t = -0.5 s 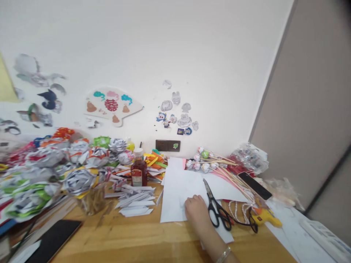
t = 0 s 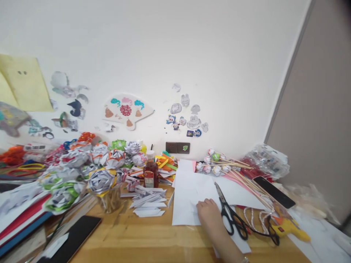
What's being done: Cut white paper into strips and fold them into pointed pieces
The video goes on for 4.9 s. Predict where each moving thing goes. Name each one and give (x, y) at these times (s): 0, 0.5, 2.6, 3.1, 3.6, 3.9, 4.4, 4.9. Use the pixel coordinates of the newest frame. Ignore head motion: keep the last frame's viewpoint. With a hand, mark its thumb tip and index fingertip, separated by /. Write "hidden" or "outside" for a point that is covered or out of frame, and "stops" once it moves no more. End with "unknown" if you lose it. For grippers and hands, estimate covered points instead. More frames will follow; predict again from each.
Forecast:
folded white paper strip: hidden (195, 207) (177, 234) (179, 235) (181, 235) stops

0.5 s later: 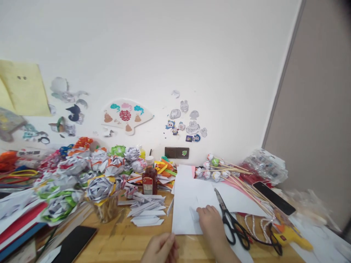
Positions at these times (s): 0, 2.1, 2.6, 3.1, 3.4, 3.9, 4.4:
folded white paper strip: (196, 216) (178, 245) (180, 247) (181, 247) stops
right hand: (204, 211)/(199, 217) (187, 249)/(181, 253) (188, 248)/(184, 255) (189, 245)/(186, 250) (189, 241)/(188, 248) (189, 240)/(187, 247) (189, 245)/(185, 244)

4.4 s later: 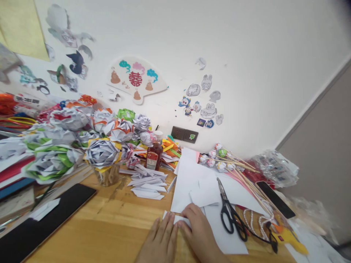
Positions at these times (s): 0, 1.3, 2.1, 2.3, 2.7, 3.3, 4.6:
folded white paper strip: (177, 220) (178, 222) (180, 222) (180, 223) (180, 223) (174, 218) (181, 236)
left hand: (178, 241)/(178, 225) (173, 244)/(174, 228) (172, 247)/(175, 228) (170, 244)/(175, 227) unknown
right hand: (184, 222)/(180, 220) (185, 221)/(181, 222) (190, 226)/(189, 223) (196, 226)/(196, 224) (196, 228)/(197, 225) (187, 229)/(185, 227) (188, 230)/(181, 234)

